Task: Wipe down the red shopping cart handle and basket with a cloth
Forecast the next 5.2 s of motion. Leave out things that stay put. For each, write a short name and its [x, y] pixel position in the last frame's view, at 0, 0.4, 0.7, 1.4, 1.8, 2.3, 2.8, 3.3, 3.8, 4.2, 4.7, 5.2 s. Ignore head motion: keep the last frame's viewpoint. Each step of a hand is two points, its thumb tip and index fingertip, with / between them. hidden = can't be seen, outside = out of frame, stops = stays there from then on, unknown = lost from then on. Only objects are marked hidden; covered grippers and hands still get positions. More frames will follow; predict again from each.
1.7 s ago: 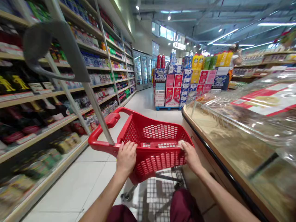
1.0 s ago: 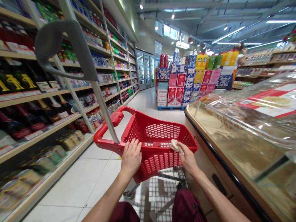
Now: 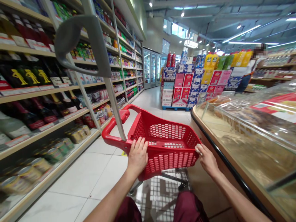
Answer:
white cloth: [198, 149] [200, 148] [197, 147] [181, 147] [185, 147] [198, 147] [180, 146] [176, 146] [189, 147] [199, 147] [184, 146] [178, 146]
right hand: [199, 153]/[193, 147] [200, 154]/[194, 146] [194, 152]/[188, 144] [188, 154]/[181, 145] [191, 154]/[185, 145] [196, 152]/[192, 144] [187, 153]/[180, 143] [185, 154]/[177, 144] [190, 151]/[183, 144] [198, 152]/[192, 144] [190, 154]/[183, 145] [180, 151]/[175, 146]

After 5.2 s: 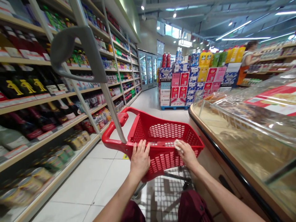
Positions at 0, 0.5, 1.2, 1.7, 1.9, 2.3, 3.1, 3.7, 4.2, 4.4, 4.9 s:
red shopping cart: [158, 146] [157, 146] [159, 145] [160, 146] [159, 145] [157, 140] [153, 138] [151, 134] [142, 138] [145, 137] [146, 138]
white cloth: [178, 146] [183, 146] [172, 146] [170, 145] [173, 144] [166, 141] [145, 136] [151, 127] [165, 132] [175, 133] [180, 135]
left hand: [149, 156]/[150, 143] [149, 155]/[150, 143] [150, 155]/[151, 142] [151, 156]/[152, 144] [137, 152]/[139, 141] [126, 142]/[126, 137] [135, 147]/[134, 142] [152, 151]/[153, 143] [158, 147]/[160, 140] [151, 137]/[148, 128] [163, 142]/[159, 131]
right hand: [180, 151]/[175, 145] [191, 154]/[184, 146] [182, 153]/[173, 144] [176, 153]/[167, 144] [180, 151]/[172, 143] [169, 146]/[164, 138] [153, 140]/[144, 131] [156, 136]/[146, 132] [172, 142]/[163, 137] [180, 141]/[172, 134] [181, 140]/[173, 132]

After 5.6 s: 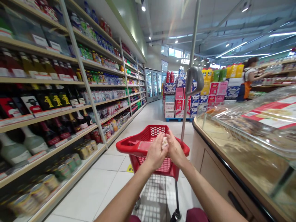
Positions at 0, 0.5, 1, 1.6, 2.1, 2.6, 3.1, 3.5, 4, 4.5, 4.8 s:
red shopping cart: [154, 148] [155, 153] [160, 163] [164, 162] [162, 161] [162, 161] [163, 161] [163, 163] stops
white cloth: [165, 143] [146, 142] [138, 148] [168, 154] [172, 154] [164, 154] [144, 148] [139, 149] [141, 148] [156, 150] [143, 148]
left hand: [166, 145]/[166, 136] [144, 146]/[148, 143] [142, 151]/[146, 147] [163, 162]/[168, 156] [170, 165]/[176, 158] [157, 163]/[163, 156] [141, 158]/[146, 151] [138, 157]/[142, 150] [141, 155]/[145, 148] [155, 159]/[159, 152] [145, 157]/[150, 151]
right hand: [168, 137]/[167, 129] [172, 149]/[170, 140] [180, 152]/[178, 144] [182, 153]/[178, 146] [180, 156]/[176, 147] [183, 156]/[179, 146] [183, 156]/[179, 147] [184, 157]/[180, 148] [186, 156]/[181, 148] stops

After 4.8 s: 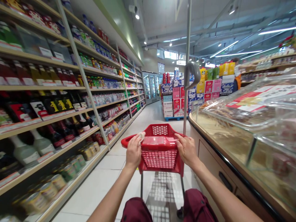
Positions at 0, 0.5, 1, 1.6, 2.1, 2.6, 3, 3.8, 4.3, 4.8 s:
white cloth: [141, 136] [145, 137] [157, 138] [151, 137] [140, 137] [149, 136] [155, 135] [145, 135] [148, 137] [163, 140]
left hand: [143, 143]/[147, 138] [147, 144]/[150, 138] [154, 145]/[158, 140] [150, 145]/[154, 140] [142, 143]/[145, 137] [149, 141]/[153, 136] [155, 141]/[158, 136] [146, 142]/[150, 137] [147, 143]/[151, 137] [158, 146]/[163, 142]

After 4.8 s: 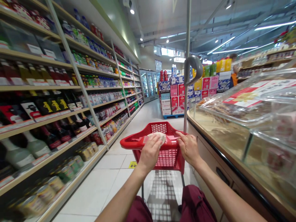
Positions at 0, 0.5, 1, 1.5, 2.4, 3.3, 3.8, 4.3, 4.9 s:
white cloth: [160, 138] [158, 137] [147, 135] [146, 134] [168, 138] [156, 136] [153, 139] [178, 136] [178, 135]
left hand: [155, 145]/[160, 140] [155, 145]/[160, 140] [147, 141]/[151, 135] [147, 140]/[151, 135] [163, 143]/[169, 138] [155, 144]/[159, 138] [157, 151]/[151, 133] [154, 152]/[150, 138] [152, 150]/[149, 138]
right hand: [179, 139]/[176, 133] [180, 139]/[176, 133] [180, 139]/[176, 133] [179, 139]/[176, 133] [179, 140]/[176, 133] [179, 140]/[175, 134] [157, 144]/[156, 134] [178, 141]/[174, 136] [181, 138]/[177, 136]

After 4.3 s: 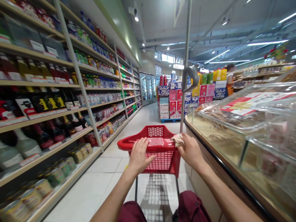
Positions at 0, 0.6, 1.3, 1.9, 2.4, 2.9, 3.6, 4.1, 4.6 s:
white cloth: [178, 140] [178, 139] [167, 142] [181, 137] [174, 140] [170, 141] [177, 139] [171, 140] [177, 139]
right hand: [178, 145]/[175, 140] [181, 142]/[177, 140] [173, 148]/[166, 142] [181, 144]/[176, 137] [178, 147]/[173, 139] [172, 150]/[168, 140] [178, 146]/[174, 137] [171, 150]/[169, 140] [178, 146]/[174, 137]

